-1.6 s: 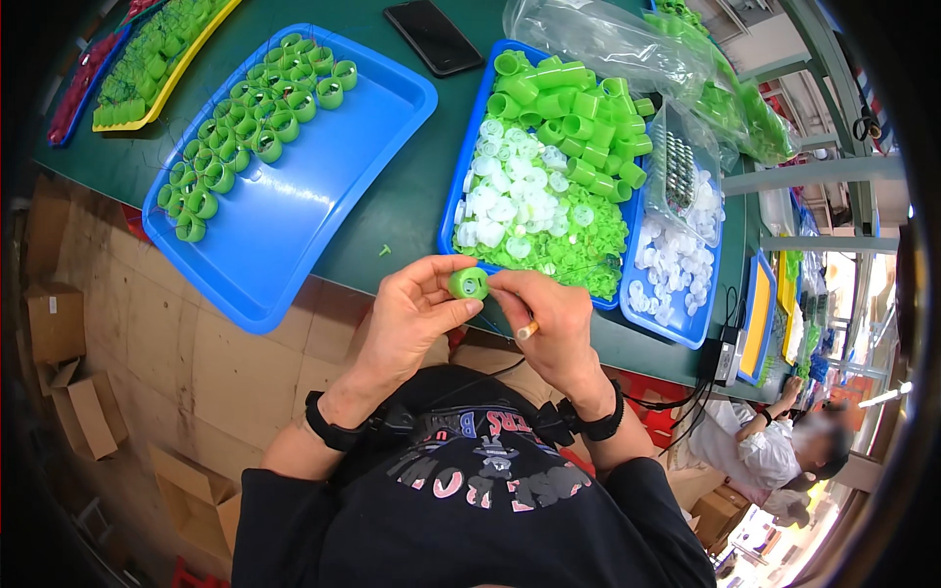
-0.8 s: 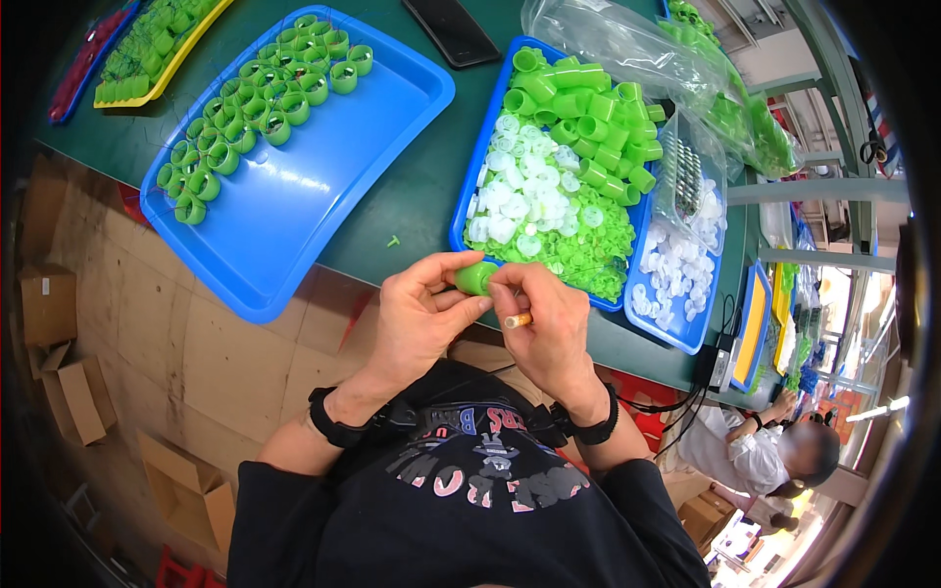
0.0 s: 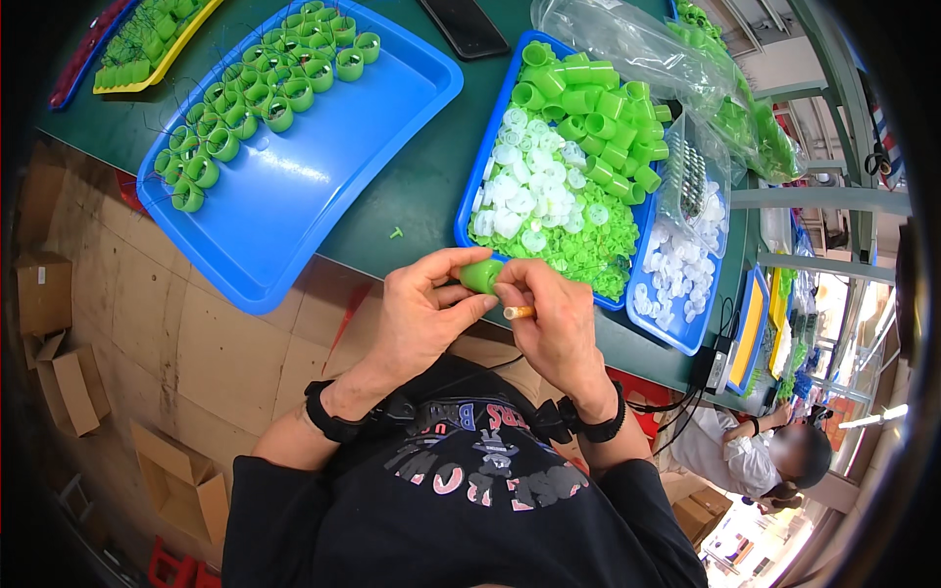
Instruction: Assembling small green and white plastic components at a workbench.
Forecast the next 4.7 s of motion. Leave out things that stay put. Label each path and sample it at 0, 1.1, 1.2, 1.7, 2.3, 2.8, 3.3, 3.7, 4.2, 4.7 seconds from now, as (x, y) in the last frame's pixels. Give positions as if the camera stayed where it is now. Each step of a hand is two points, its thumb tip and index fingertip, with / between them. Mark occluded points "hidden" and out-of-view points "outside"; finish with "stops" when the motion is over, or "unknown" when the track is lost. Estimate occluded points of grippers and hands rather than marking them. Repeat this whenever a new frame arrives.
green cylindrical plastic housing: (481, 275) (485, 303) (485, 296) (506, 296) (491, 293) (489, 290) (470, 277) (464, 277) (421, 263) (416, 247)
thin wooden stick: (519, 312) (537, 293) (570, 305) (593, 288) (561, 279) (552, 258) (520, 273) (471, 296) (581, 322) (579, 312)
left hand: (486, 301)/(485, 253) (495, 328)/(500, 283) (495, 322)/(498, 281) (502, 317)/(509, 280) (481, 311)/(482, 273) (479, 307)/(481, 273) (477, 292)/(470, 258) (465, 292)/(467, 258) (434, 289)/(425, 252) (425, 266)/(411, 230)
right hand: (503, 293)/(509, 282) (498, 298)/(497, 281) (552, 266)/(529, 264) (638, 258)/(595, 236) (631, 278)/(540, 264) (626, 222)/(559, 248) (491, 280)/(497, 268) (482, 291)/(488, 280) (544, 295)/(554, 278) (564, 304)/(570, 298)

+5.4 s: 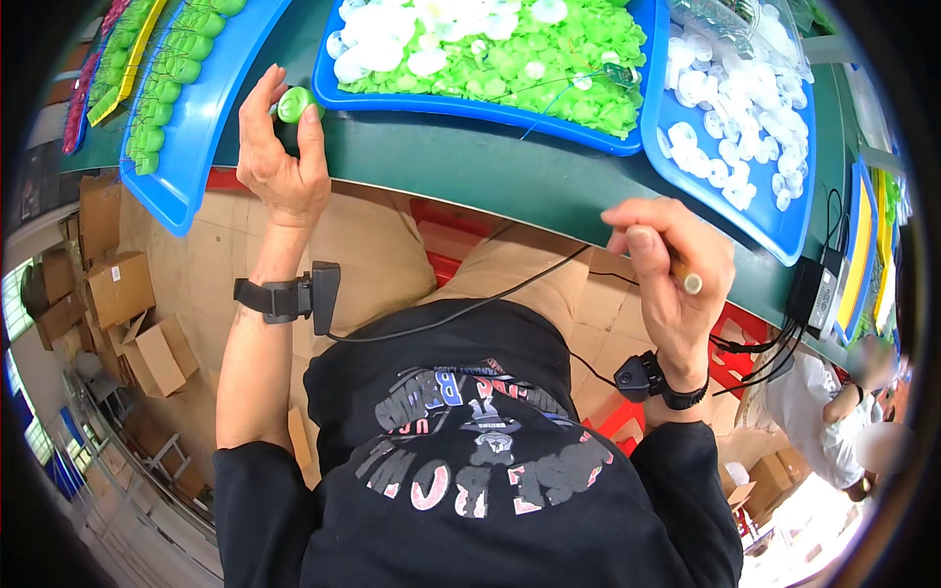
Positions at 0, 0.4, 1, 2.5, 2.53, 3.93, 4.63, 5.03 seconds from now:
thin wooden stick: (684, 275) (521, 370) (455, 295) (434, 325) (433, 327) (449, 246) (470, 243) (489, 243)
left hand: (306, 106)/(276, 69) (312, 110)/(281, 74) (319, 198)/(274, 154) (54, 303)/(63, 254) (54, 298)/(59, 244) (231, 308)/(233, 293) (298, 266)/(298, 252) (307, 243)/(313, 234)
right hand: (618, 221)/(613, 217) (503, 339)/(500, 329) (455, 289)/(460, 284) (438, 323)/(451, 311) (436, 326)/(448, 314) (451, 251)/(457, 248) (469, 247)/(470, 237) (488, 249)/(483, 236)

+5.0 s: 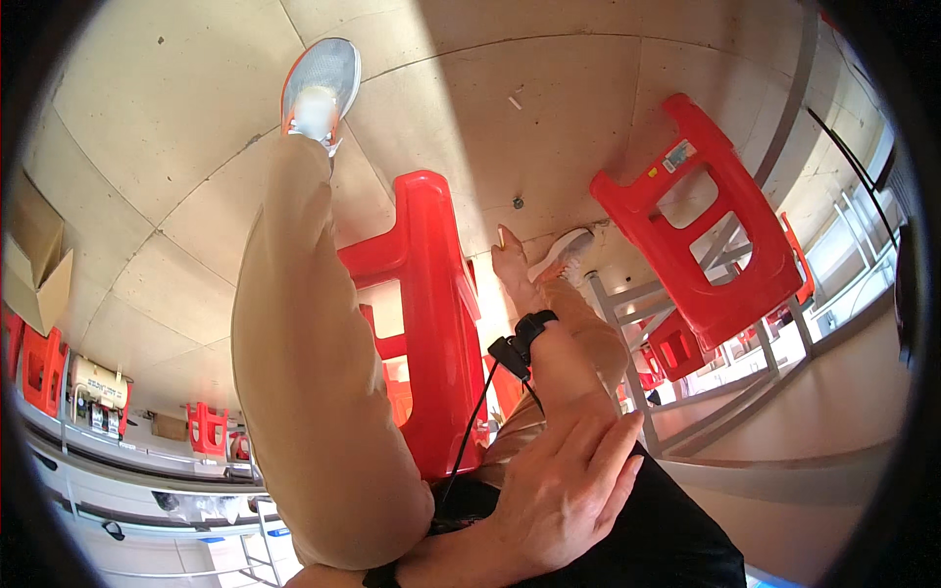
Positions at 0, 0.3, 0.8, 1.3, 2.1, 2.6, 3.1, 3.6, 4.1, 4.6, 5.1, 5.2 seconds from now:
thin wooden stick: (501, 238) (492, 236) (496, 226) (504, 301) (519, 517) (533, 446) (587, 407) (621, 506) (629, 509) (464, 404) hidden hidden
small round circuit board with wires: hidden hidden hidden hidden hidden (611, 576) outside outside outside outside (692, 586) (696, 583)
red plastic stool: (423, 323) (423, 323) (423, 323) (423, 323) (423, 323) (423, 323) (423, 323) (423, 323) (423, 323) (443, 357) (372, 372) (389, 388)
left hand: (636, 462)/(636, 416) (638, 422)/(647, 367) (643, 437)/(649, 385) (618, 412)/(621, 362) (565, 477)/(567, 455) (646, 561)/(659, 544) outside outside/(660, 582) outside/(649, 579) outside (689, 580)/(688, 570) (692, 575)/(688, 567)
right hand: (494, 242)/(499, 219) (481, 245)/(487, 224) (487, 230)/(494, 216) (537, 289)/(529, 256) (518, 511)/(538, 515) (530, 449)/(556, 431) (570, 416)/(578, 399) (629, 509)/(635, 503) (642, 511)/(649, 509) (472, 413)/(464, 396) (418, 360)/(405, 343) (434, 357)/(421, 339)

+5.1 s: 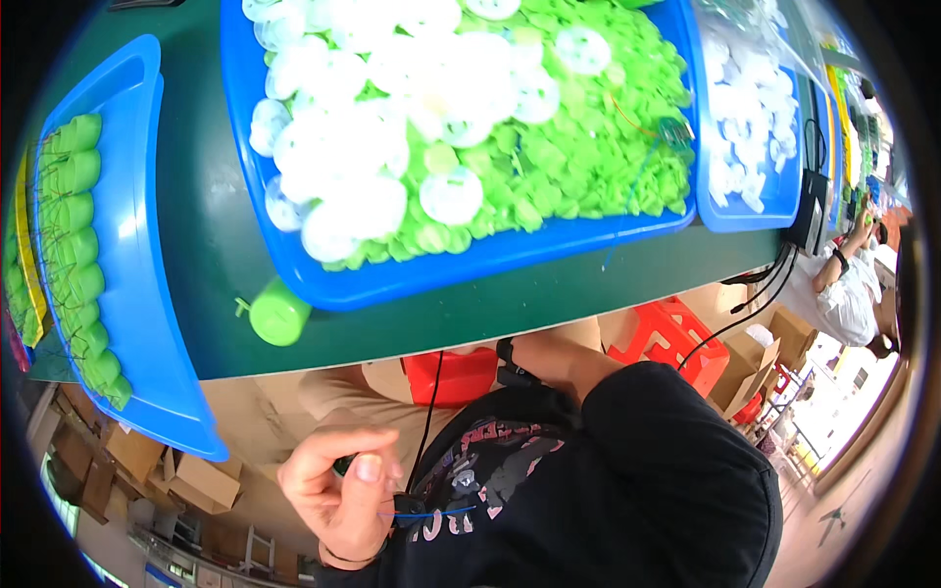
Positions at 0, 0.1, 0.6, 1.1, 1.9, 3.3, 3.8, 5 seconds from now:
green cylindrical plastic housing: (281, 312) (281, 312) (281, 312) (281, 312) (281, 312) (281, 312) (281, 312) (382, 320)
thin wooden stick: hidden hidden hidden hidden (554, 230) (529, 403) (527, 357) (625, 317)
small round circuit board with wires: (344, 466) (344, 459) (357, 541) outside (531, 546) (398, 372) (415, 354) (513, 319)
red plastic stool: (450, 376) (450, 377) (435, 326) (466, 324) (466, 324) hidden hidden hidden
left hand: (369, 457)/(374, 431) (376, 449)/(384, 426) (367, 518)/(379, 465) outside (538, 548)/(555, 503) (283, 394)/(389, 313) (376, 422)/(329, 333) (325, 336)/(356, 280)
right hand: (460, 348)/(457, 346) (450, 341)/(446, 338) (478, 236)/(468, 223) (545, 152)/(549, 135) (567, 219)/(560, 217) (458, 359)/(442, 363) (434, 350)/(418, 341) (510, 315)/(491, 274)

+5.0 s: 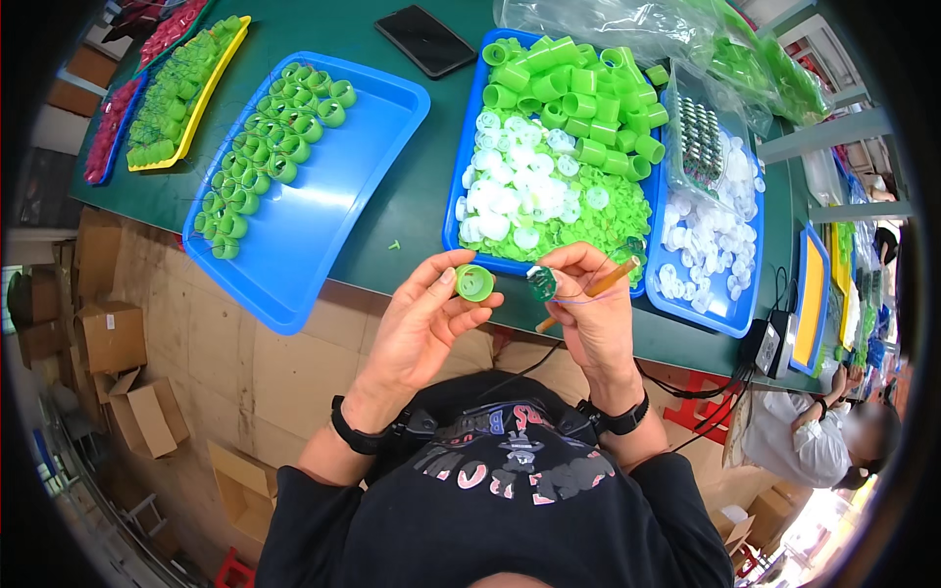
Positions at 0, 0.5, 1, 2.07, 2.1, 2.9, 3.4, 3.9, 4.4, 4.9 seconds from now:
green cylindrical plastic housing: (473, 282) (480, 296) (477, 300) (479, 310) (480, 309) (515, 280) (519, 274) (523, 270) (522, 279) (516, 281)
thin wooden stick: (588, 294) (545, 341) (512, 333) (513, 338) (515, 335) (565, 293) (559, 299) (566, 286) (564, 303) (561, 311)
small round circuit board with wires: (541, 282) (497, 307) (486, 306) (489, 314) (491, 314) hidden hidden hidden hidden hidden
left hand: (448, 270)/(470, 259) (458, 282)/(477, 270) (457, 288)/(477, 276) (465, 300)/(478, 287) (466, 300)/(478, 287) (524, 289)/(510, 260) (528, 285)/(515, 255) (531, 279)/(517, 250) (528, 289)/(517, 258) (523, 291)/(511, 260)
right hand: (541, 276)/(538, 262) (508, 300)/(512, 287) (514, 310)/(513, 304) (509, 312)/(509, 305) (510, 311)/(509, 304) (552, 261)/(535, 245) (551, 259)/(530, 243) (557, 256)/(542, 235) (556, 262)/(534, 244) (555, 271)/(539, 257)

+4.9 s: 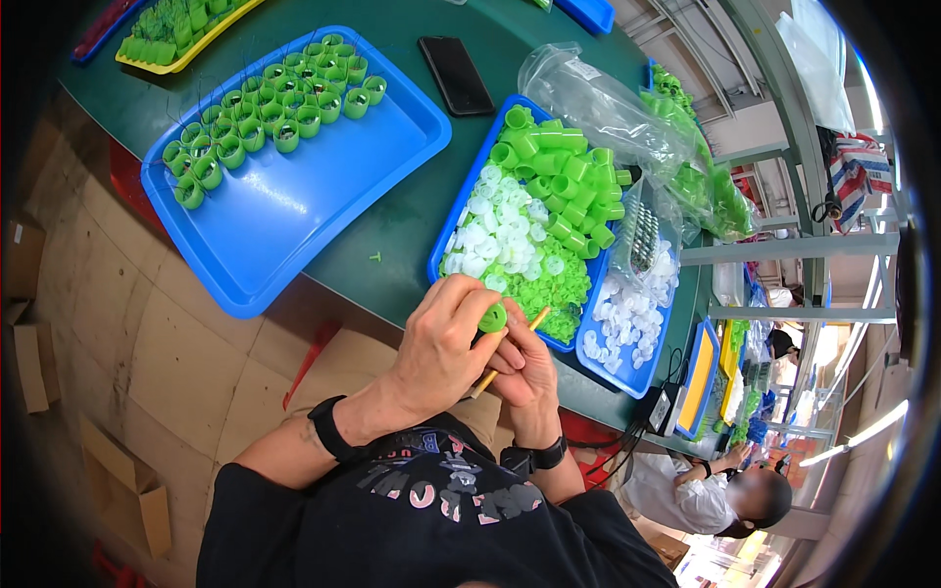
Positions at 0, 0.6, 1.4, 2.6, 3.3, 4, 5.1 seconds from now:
green cylindrical plastic housing: (491, 318) (495, 319) (500, 331) (447, 333) stops
thin wooden stick: (510, 351) (511, 353) (519, 360) (456, 379) (568, 362) (509, 330) (509, 334)
left hand: (495, 327)/(496, 299) (493, 329)/(498, 302) (494, 343)/(501, 315) (443, 346)/(449, 321) (448, 340)/(447, 333) (442, 347)/(445, 332) (439, 344)/(444, 312)
right hand: (512, 317)/(500, 302) (515, 316)/(496, 297) (518, 323)/(505, 305) (457, 350)/(460, 313) (621, 351)/(577, 323) (555, 300)/(501, 307) (534, 297)/(499, 335)

